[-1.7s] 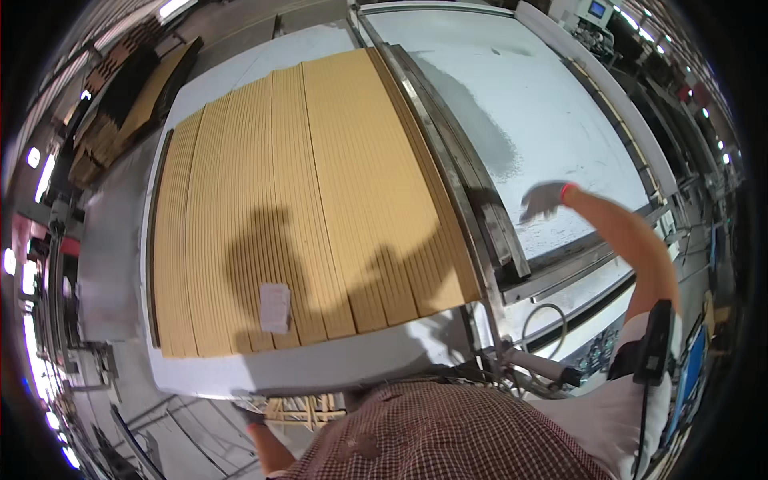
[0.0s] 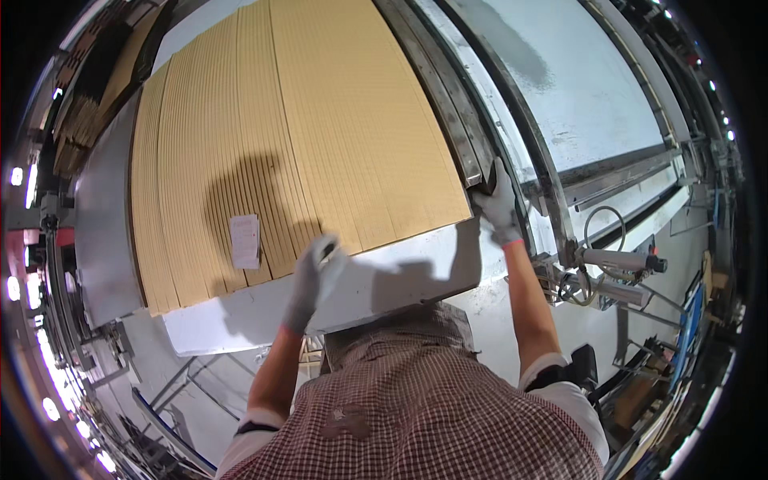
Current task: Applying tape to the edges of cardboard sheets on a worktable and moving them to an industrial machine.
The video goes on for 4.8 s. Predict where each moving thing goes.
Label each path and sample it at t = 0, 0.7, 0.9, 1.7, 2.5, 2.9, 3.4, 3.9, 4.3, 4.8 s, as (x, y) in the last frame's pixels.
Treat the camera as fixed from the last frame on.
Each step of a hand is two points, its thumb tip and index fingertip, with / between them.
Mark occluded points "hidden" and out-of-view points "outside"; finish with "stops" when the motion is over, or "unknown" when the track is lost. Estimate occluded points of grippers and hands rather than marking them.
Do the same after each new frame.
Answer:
stack of slit cardboard sheets: (282, 138) (282, 138) (282, 138) (282, 138) (282, 138) (282, 138) (282, 138) (222, 148) (174, 183) (131, 206)
long cardboard offcut strip: (420, 102) (414, 85) (405, 76) (467, 203) (358, 360) hidden hidden hidden hidden hidden
long dark metal bar: (430, 82) (430, 82) (430, 82) (430, 82) (430, 82) (433, 67) (413, 47) (430, 43) (324, 63) (187, 146)
left hand: (341, 262)/(335, 249) (418, 211)/(419, 193) (418, 208)/(418, 191) (452, 268)/(446, 247) (337, 327)/(344, 321) (218, 331)/(225, 323) (217, 341)/(228, 333) (200, 364)/(210, 350) (201, 366)/(214, 353) (219, 365)/(229, 358)
right hand: (478, 189)/(496, 162) (443, 181)/(442, 184) (440, 180)/(435, 183) (477, 316)/(481, 304) (446, 421)/(448, 399) (439, 133)/(450, 125) (441, 80)/(448, 76) (434, 76)/(440, 82) (311, 78)/(316, 76) (154, 147)/(160, 140)

